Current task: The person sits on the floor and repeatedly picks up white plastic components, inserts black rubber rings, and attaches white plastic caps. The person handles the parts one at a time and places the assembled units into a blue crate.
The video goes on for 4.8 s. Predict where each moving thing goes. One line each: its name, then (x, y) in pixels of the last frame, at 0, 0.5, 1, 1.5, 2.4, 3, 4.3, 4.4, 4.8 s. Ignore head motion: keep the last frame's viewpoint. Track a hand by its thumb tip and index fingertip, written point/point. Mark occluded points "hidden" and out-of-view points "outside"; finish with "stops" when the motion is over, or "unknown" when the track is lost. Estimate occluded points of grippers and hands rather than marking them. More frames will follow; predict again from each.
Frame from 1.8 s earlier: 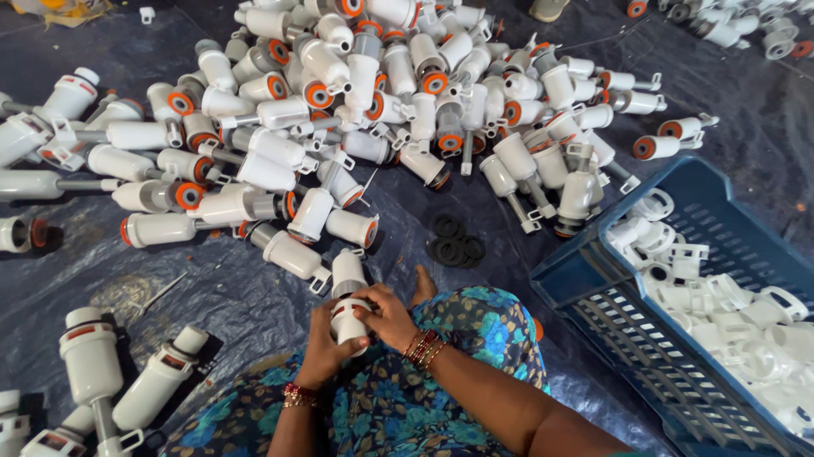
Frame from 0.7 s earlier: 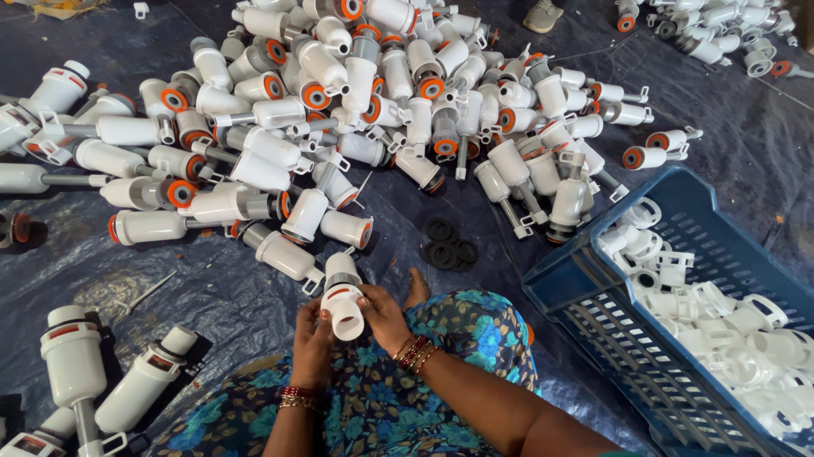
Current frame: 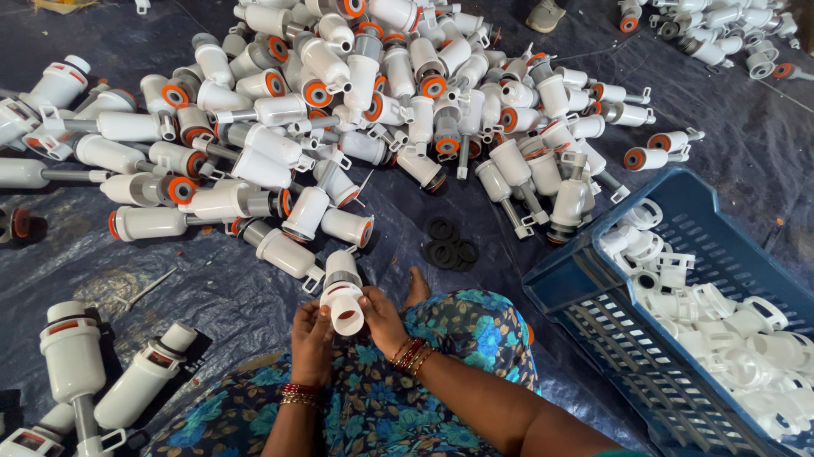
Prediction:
white flush valve body with grey stem: (341, 272) (341, 272) (341, 272) (340, 272) (335, 290) (323, 310) (321, 310) (325, 306) (331, 309)
white slotted threaded cap: (345, 310) (341, 310) (342, 314) (337, 316) (252, 314) (265, 319) (267, 305) (276, 299) (290, 290)
left hand: (322, 308)/(325, 304) (322, 309)/(324, 306) (329, 310)/(319, 296) (350, 320)/(321, 303) (219, 332)/(264, 286) (268, 310)/(274, 297) (289, 294)/(277, 282) (300, 290)/(288, 278) (312, 293)/(300, 272)
right hand: (362, 297)/(352, 299) (360, 297)/(353, 302) (356, 301)/(349, 298) (354, 305)/(352, 301) (359, 315)/(345, 253) (328, 333)/(316, 287) (305, 338)/(314, 278) (308, 338)/(318, 276) (322, 347)/(314, 289)

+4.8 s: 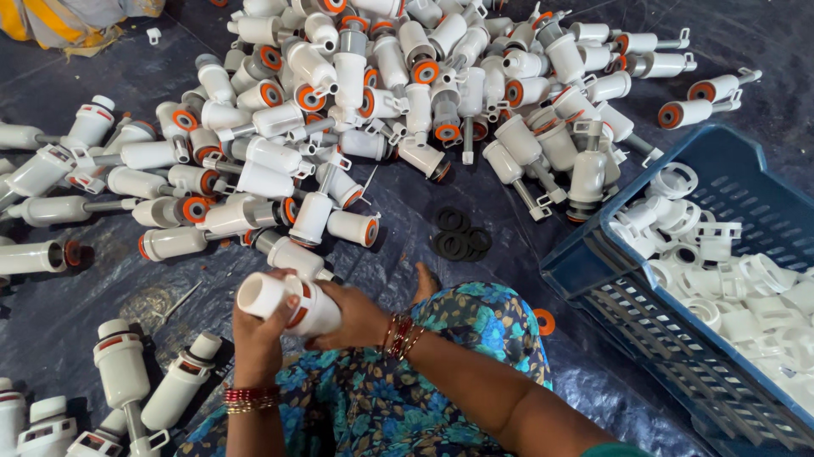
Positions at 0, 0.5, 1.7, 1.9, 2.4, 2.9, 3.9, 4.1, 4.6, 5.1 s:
white flush valve body with grey stem: (318, 311) (323, 306) (321, 315) (324, 316) (321, 316) (334, 331) (324, 319) (320, 318) (360, 288) (364, 336)
white slotted threaded cap: (272, 297) (272, 291) (271, 303) (273, 304) (273, 309) (287, 317) (280, 304) (284, 300) (335, 302) (371, 304)
left hand: (293, 298)/(282, 278) (296, 289)/(291, 269) (293, 300)/(280, 285) (296, 302)/(283, 286) (298, 307)/(281, 288) (310, 312)/(295, 291) (305, 303)/(288, 287) (307, 306)/(285, 281) (354, 259)/(327, 253) (363, 264)/(339, 258)
right hand: (312, 348)/(306, 292) (313, 336)/(307, 277) (318, 348)/(305, 291) (320, 349)/(306, 294) (316, 352)/(306, 290) (333, 366)/(305, 304) (324, 346)/(306, 285) (325, 351)/(307, 291) (285, 365)/(269, 312) (290, 353)/(275, 300)

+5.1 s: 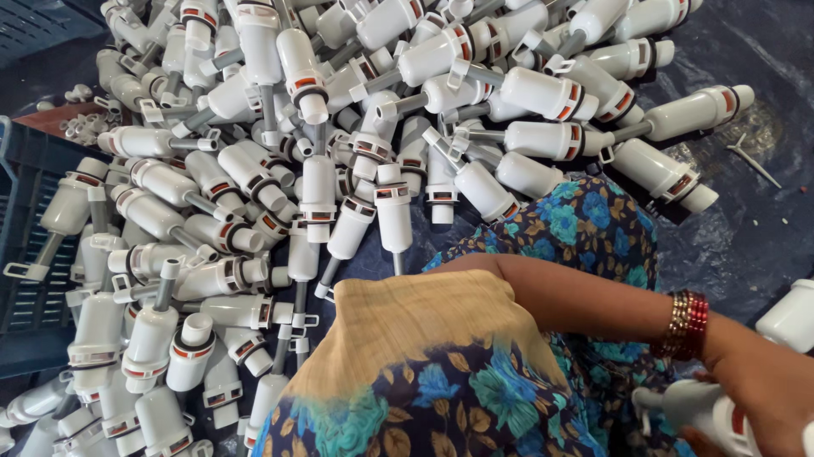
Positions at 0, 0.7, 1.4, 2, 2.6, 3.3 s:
white flush valve body with grey stem: (697, 406) (780, 440) outside outside outside outside
white slotted threaded cap: (740, 428) hidden hidden outside outside outside
right hand: (706, 317)/(804, 320) (730, 349)/outside (698, 293)/(784, 297) (715, 395)/outside outside outside

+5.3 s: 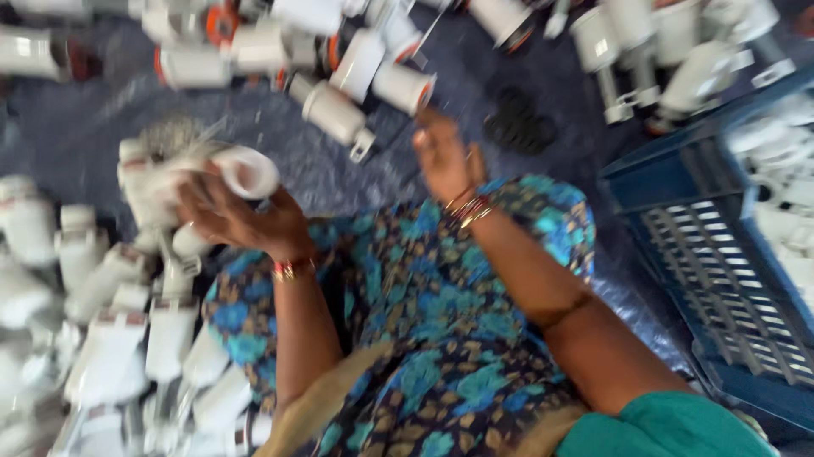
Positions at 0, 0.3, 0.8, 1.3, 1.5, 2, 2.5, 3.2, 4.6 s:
white flush valve body with grey stem: (184, 184) (141, 202) (52, 238) stops
white slotted threaded cap: (242, 173) (190, 182) (83, 201) stops
white flush valve body with grey stem and orange seal: (402, 86) (405, 82) (411, 107) (399, 94) (398, 106) (401, 124) (383, 135) stops
left hand: (261, 174)/(217, 170) (274, 147)/(206, 137) (338, 150)/(317, 131) (365, 148)/(356, 129) (344, 153)/(363, 124) (369, 156)/(362, 138) (352, 151)/(356, 149) (362, 158)/(364, 148) (371, 175)/(380, 156)
right hand: (418, 141)/(422, 124) (413, 97)/(422, 69) (409, 123)/(428, 109) (390, 124)/(392, 116) (375, 156)/(393, 105) (446, 150)/(477, 107) (792, 232)/outside (784, 260)/outside (406, 162)/(401, 143)

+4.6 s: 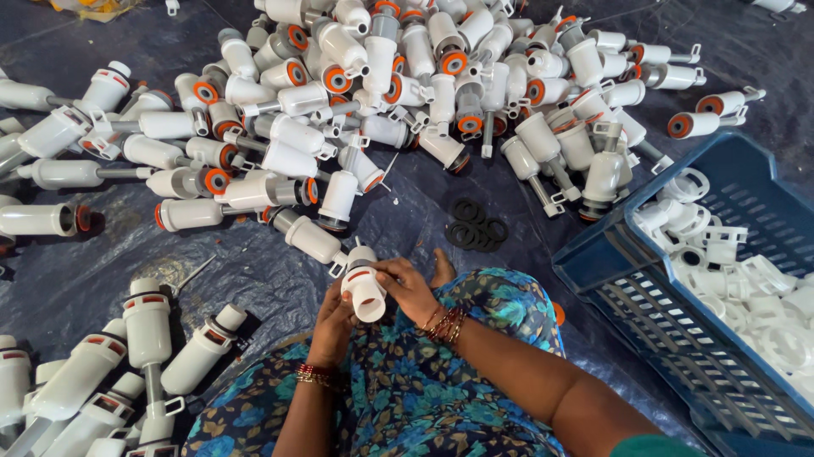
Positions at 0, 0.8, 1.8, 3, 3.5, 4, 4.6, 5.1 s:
white slotted threaded cap: (365, 294) (365, 298) (367, 316) (367, 314) (371, 340) (372, 340) (358, 314) (359, 299)
left hand: (349, 293)/(355, 275) (347, 290)/(347, 279) (358, 300)/(353, 288) (357, 300)/(350, 289) (366, 322)/(364, 307) (366, 327)/(364, 311) (343, 302)/(341, 296) (363, 315)/(347, 285)
right hand: (377, 276)/(371, 262) (374, 286)/(371, 273) (368, 300)/(370, 281) (366, 297)/(367, 283) (367, 329)/(372, 308) (369, 330)/(372, 314) (369, 306)/(370, 290) (374, 293)/(371, 283)

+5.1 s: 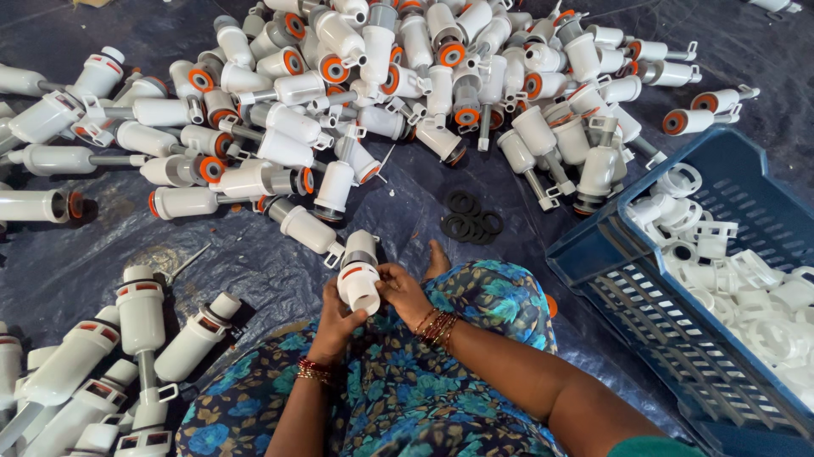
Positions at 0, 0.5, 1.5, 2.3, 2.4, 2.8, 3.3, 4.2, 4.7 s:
white flush valve body with grey stem and orange seal: (360, 251) (356, 252) (354, 261) (327, 284) (327, 285) (337, 288) (334, 290) (350, 300) (353, 306)
white slotted threaded cap: (360, 289) (356, 290) (329, 282) (275, 289) (274, 290) (283, 290) (282, 285) (303, 294) (308, 296)
left hand: (363, 305)/(347, 275) (365, 303)/(339, 276) (318, 287)/(321, 258) (281, 279)/(283, 263) (286, 278)/(284, 261) (298, 279)/(295, 262) (302, 276)/(296, 261) (331, 284)/(318, 272) (334, 293)/(314, 275)
right hand: (375, 283)/(371, 273) (372, 287)/(367, 274) (362, 298)/(359, 240) (330, 312)/(317, 260) (330, 312)/(320, 260) (340, 315)/(326, 262) (331, 319)/(324, 261) (342, 329)/(330, 276) (347, 338)/(326, 281)

